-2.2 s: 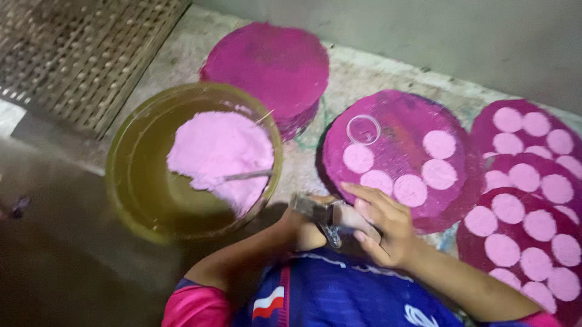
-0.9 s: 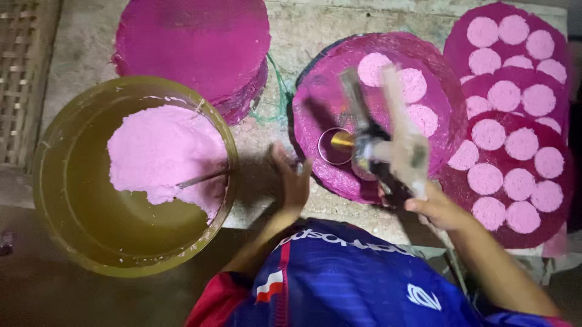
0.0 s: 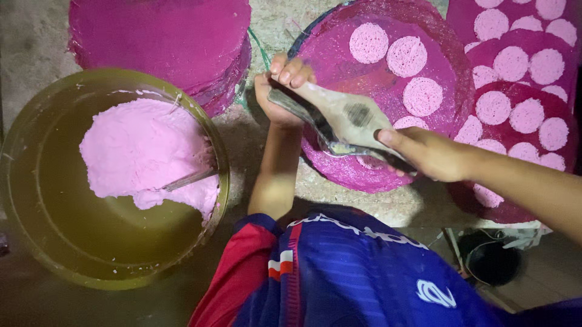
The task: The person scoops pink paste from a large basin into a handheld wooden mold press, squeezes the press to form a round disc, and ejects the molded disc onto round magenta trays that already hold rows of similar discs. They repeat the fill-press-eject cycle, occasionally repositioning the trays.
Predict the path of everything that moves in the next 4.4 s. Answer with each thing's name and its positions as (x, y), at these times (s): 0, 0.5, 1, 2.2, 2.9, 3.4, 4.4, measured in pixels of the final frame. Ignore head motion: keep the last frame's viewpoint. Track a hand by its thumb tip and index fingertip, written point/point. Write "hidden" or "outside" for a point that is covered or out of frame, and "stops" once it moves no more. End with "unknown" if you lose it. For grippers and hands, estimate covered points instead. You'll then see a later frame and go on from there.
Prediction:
wooden mold press with brass nozzle: (347, 123) (359, 111) (360, 117) (528, 132) (520, 138) (415, 91) (398, 89)
white plastic ring: (334, 138) (334, 138) (334, 138) (345, 129) (393, 108) (386, 109) (386, 109)
left hand: (269, 74)/(277, 75) (285, 54)/(295, 60) (287, 66)/(297, 67) (340, 149)/(337, 87) (397, 110)/(388, 59) (321, 23)/(354, 43) (322, 21)/(344, 43)
right hand: (384, 132)/(390, 170) (389, 127)/(392, 143) (390, 130)/(389, 158) (550, 183)/(482, 146) (542, 182)/(483, 161) (451, 103)/(453, 140) (429, 97)/(431, 116)

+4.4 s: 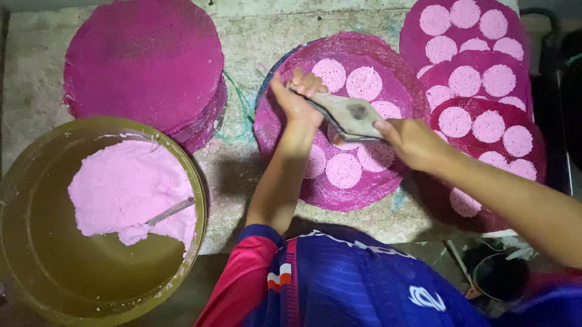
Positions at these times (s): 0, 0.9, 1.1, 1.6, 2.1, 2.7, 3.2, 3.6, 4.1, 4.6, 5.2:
wooden mold press with brass nozzle: (350, 116) (369, 98) (385, 86) (463, 128) (490, 146) (286, 273) (193, 283) (78, 255) outside (66, 256) (53, 240)
white plastic ring: (345, 134) (345, 134) (345, 134) (343, 133) (332, 115) (277, 101) stops
narrow paste spatula: (170, 212) (170, 212) (170, 212) (170, 212) (170, 212) (170, 212) (170, 212) (157, 202) (140, 191) (93, 230) (88, 216)
left hand: (275, 65)/(295, 82) (317, 86)/(337, 103) (322, 122)/(317, 97) (332, 142)/(332, 105) (341, 138)/(327, 83) (285, 297)/(318, 246) (166, 296)/(173, 278) (106, 272)/(120, 259) outside (83, 248)/(51, 227) (69, 233)/(24, 218)
right hand: (377, 121)/(387, 137) (397, 114)/(404, 130) (412, 110)/(407, 126) (475, 161)/(441, 163) (496, 177)/(459, 174) (335, 262)/(325, 218) (229, 299)/(234, 269) (94, 188)/(33, 196) (141, 195)/(142, 191) (73, 266)/(43, 261) (71, 247)/(51, 239)

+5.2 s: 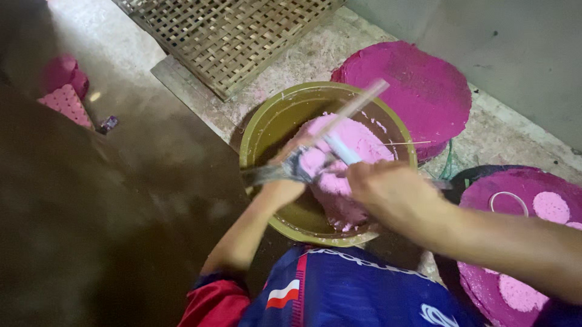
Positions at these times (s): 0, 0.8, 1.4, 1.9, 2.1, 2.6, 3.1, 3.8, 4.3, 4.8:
wooden mold press with brass nozzle: (305, 162) (296, 132) (315, 170) (318, 173) (286, 146) (257, 121) (412, 219) outside outside outside
narrow paste spatula: (382, 177) (337, 164) (383, 183) (374, 189) (343, 168) (326, 178) (338, 191) (356, 210) stops
round magenta mesh tray: (526, 243) (526, 243) (526, 243) (526, 243) (526, 243) (526, 243) (526, 243) (526, 243) (519, 262) (522, 264)
left hand: (317, 167)/(308, 136) (307, 136)/(287, 101) (320, 172)/(324, 149) (325, 179)/(331, 149) (308, 159)/(297, 136) (278, 134)/(271, 122) (381, 245)/(393, 219) outside/(515, 308) (486, 204)/(472, 183) (471, 266)/(471, 210)
right hand: (370, 188)/(365, 173) (350, 181)/(342, 158) (364, 194)/(351, 175) (349, 193)/(344, 180) (380, 189)/(370, 172) (352, 196)/(341, 180) (505, 218)/(480, 156) outside outside outside

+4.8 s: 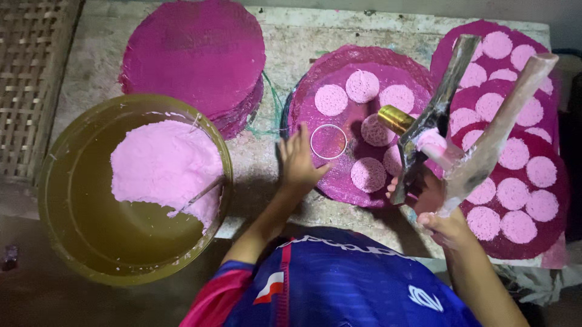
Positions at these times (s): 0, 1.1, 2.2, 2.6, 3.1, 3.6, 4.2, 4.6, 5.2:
wooden mold press with brass nozzle: (446, 154) (374, 138) (356, 104) (340, 111) (350, 103) (372, 100) (479, 168) (467, 177) (348, 154)
white plastic ring: (328, 142) (328, 142) (328, 142) (328, 142) (328, 142) (328, 142) (338, 151) (332, 168) (331, 170)
left hand: (330, 165)/(297, 121) (299, 98)/(327, 61) (299, 60)/(305, 57) (284, 61)/(291, 60) (290, 53)/(299, 51) (322, 106)/(313, 87) (344, 172)/(323, 132) (342, 188)/(315, 144) (266, 106)/(286, 118)
right hand: (421, 220)/(406, 168) (425, 160)/(395, 183) (383, 114)/(396, 141) (366, 120)/(373, 152) (375, 114)/(382, 145) (411, 135)/(385, 134) (496, 215)/(462, 176) (484, 221)/(447, 191) (378, 161)/(390, 187)

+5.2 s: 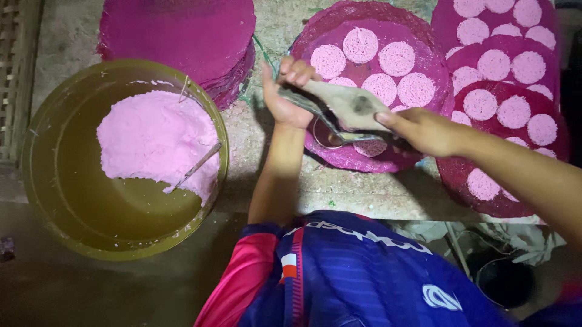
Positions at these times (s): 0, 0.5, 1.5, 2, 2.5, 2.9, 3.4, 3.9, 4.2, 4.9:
wooden mold press with brass nozzle: (350, 111) (349, 106) (343, 98) (397, 85) (476, 125) (486, 127) (405, 125) (306, 264) (249, 273) (86, 197)
white plastic ring: (330, 131) (330, 131) (330, 131) (332, 128) (298, 102) (304, 102) (303, 93) stops
narrow paste spatula: (195, 166) (195, 166) (195, 166) (195, 166) (195, 166) (195, 166) (195, 166) (195, 166) (195, 166) (171, 171)
left hand: (260, 62)/(283, 74) (266, 60)/(284, 76) (258, 53)/(280, 65) (339, 144)/(315, 100) (313, 120)/(282, 75) (288, 92)/(277, 70) (320, 129)/(312, 92) (287, 249)/(302, 241) (219, 246)/(233, 234) (115, 208)/(111, 200)
right hand: (382, 116)/(393, 145) (373, 116)/(391, 128) (365, 106)/(378, 118) (431, 126)/(400, 129) (492, 159)/(451, 144) (500, 163)/(459, 146) (409, 173)/(407, 163) (346, 264)/(344, 224) (298, 265)/(309, 245) (185, 165)/(167, 155)

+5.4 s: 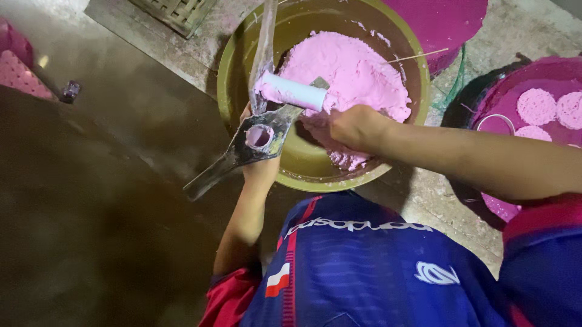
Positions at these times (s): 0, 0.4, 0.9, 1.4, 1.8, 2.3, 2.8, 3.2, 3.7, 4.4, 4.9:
wooden mold press with brass nozzle: (262, 123) (266, 122) (318, 134) (314, 109) (286, 87) (292, 79) (308, 86) (323, 120) (320, 112) (479, 146) (551, 239)
narrow paste spatula: (323, 123) (362, 144) (398, 129) (414, 126) (361, 119) (357, 138) (384, 113) (416, 129) (397, 123) (352, 87) (352, 87)
left hand: (283, 124)/(264, 103) (288, 120)/(271, 99) (338, 137)/(330, 108) (335, 121)/(331, 101) (312, 101)/(303, 79) (314, 91)/(295, 58) (328, 98)/(284, 47) (331, 123)/(329, 85) (321, 115)/(308, 73) (411, 181)/(426, 148) (506, 249)/(509, 218)
right hand: (340, 128)/(340, 119) (396, 161)/(395, 154) (441, 135)/(416, 125) (442, 152)/(434, 135) (407, 139)/(391, 145) (389, 146)/(372, 120) (408, 127)/(390, 115) (395, 144)/(386, 126) (366, 143)/(362, 123) outside/(543, 50) outside

